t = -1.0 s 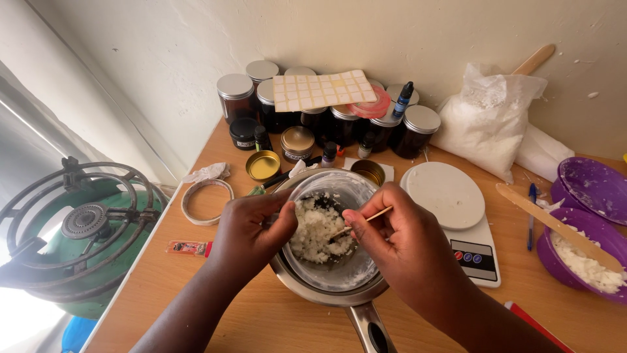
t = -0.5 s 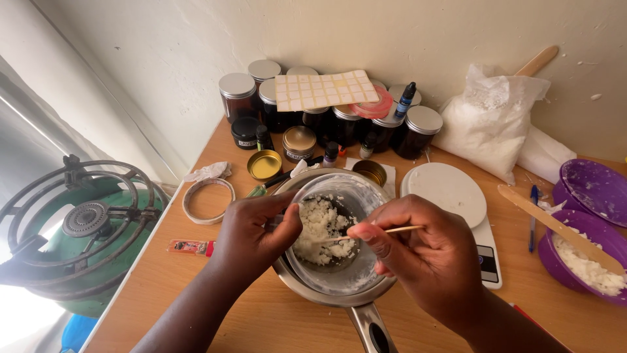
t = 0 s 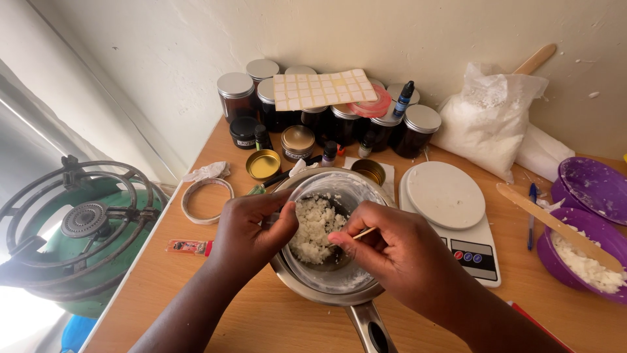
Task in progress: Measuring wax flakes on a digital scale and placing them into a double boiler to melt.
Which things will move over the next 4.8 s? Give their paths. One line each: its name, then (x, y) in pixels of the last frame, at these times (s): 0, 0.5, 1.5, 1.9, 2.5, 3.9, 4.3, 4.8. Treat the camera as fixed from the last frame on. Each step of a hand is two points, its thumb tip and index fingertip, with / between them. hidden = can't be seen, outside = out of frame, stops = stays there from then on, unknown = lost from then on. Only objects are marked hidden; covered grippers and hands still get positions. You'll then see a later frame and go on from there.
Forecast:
small wooden stirring stick: (353, 238) (353, 217) (365, 219) (346, 213) (363, 214) (343, 219) (371, 227) (346, 231)
left hand: (292, 206)/(305, 213) (293, 205)/(300, 219) (293, 206)/(309, 201) (295, 208)/(310, 206) (294, 206)/(299, 219) (296, 209)/(312, 200) (290, 203)/(277, 228) (290, 202)/(275, 227)
right hand: (334, 242)/(353, 249) (345, 226)/(351, 226) (363, 219)/(367, 222) (349, 222)/(351, 221) (362, 214)/(365, 217) (348, 227)/(344, 210) (372, 227)/(369, 209) (364, 223)/(344, 218)

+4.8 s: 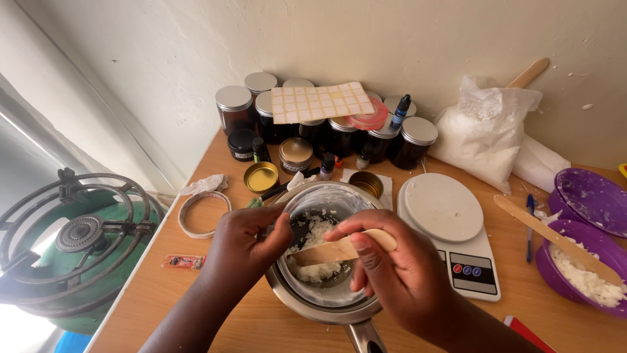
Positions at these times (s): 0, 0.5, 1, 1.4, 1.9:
small wooden stirring stick: (343, 249) (337, 240) (372, 255) (357, 270) (355, 247)
left hand: (287, 218)/(272, 243) (292, 221)/(284, 243) (290, 221)/(288, 241) (291, 219)/(273, 245) (292, 222)/(302, 230)
right hand: (361, 242)/(341, 236) (352, 243)/(330, 231) (384, 258)/(361, 256) (356, 273)/(343, 267) (372, 264)/(351, 259)

